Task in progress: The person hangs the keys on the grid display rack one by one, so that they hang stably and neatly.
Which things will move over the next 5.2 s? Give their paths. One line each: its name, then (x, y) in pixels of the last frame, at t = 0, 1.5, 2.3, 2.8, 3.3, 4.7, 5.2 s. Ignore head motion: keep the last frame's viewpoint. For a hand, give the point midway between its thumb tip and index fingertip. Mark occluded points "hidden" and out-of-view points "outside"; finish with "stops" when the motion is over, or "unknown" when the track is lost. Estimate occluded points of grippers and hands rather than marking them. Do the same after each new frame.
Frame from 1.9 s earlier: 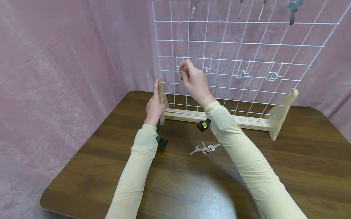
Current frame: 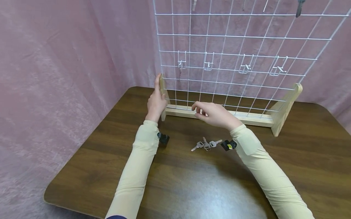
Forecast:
silver key with ring: (198, 146) (198, 146) (199, 154) (199, 151) (201, 133) (211, 107) (213, 104)
right hand: (192, 112) (200, 143) (200, 153) (200, 149) (200, 135) (212, 100) (213, 97)

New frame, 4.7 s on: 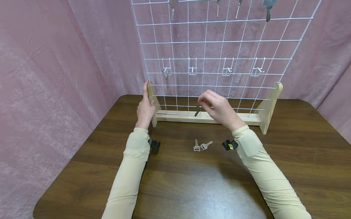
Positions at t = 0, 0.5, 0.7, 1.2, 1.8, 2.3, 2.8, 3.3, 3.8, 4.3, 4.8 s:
silver key with ring: (198, 111) (200, 107) (200, 105) (199, 91) (193, 79) stops
right hand: (198, 103) (199, 100) (201, 97) (198, 83) (193, 70) (194, 70) (196, 88) (199, 136) (205, 146) stops

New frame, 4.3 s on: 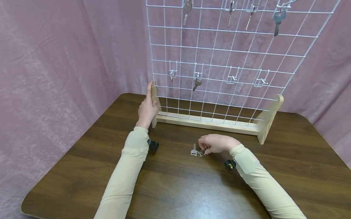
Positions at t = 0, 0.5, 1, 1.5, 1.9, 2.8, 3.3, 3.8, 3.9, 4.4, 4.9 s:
silver key with ring: (202, 151) (203, 153) (204, 151) (205, 147) (208, 142) (221, 111) (237, 94) (234, 86) stops
right hand: (203, 151) (204, 152) (203, 152) (203, 149) (204, 138) (217, 109) (238, 83) (239, 77) (238, 77) (238, 78) (219, 91)

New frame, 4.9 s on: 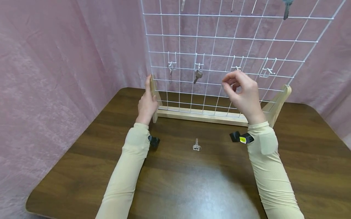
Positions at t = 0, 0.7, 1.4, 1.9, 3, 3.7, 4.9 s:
silver key with ring: (196, 145) (196, 146) (198, 148) (214, 131) (269, 84) (270, 83) (266, 78)
right hand: (221, 83) (197, 145) (199, 149) (213, 128) (273, 71) (276, 73) unknown

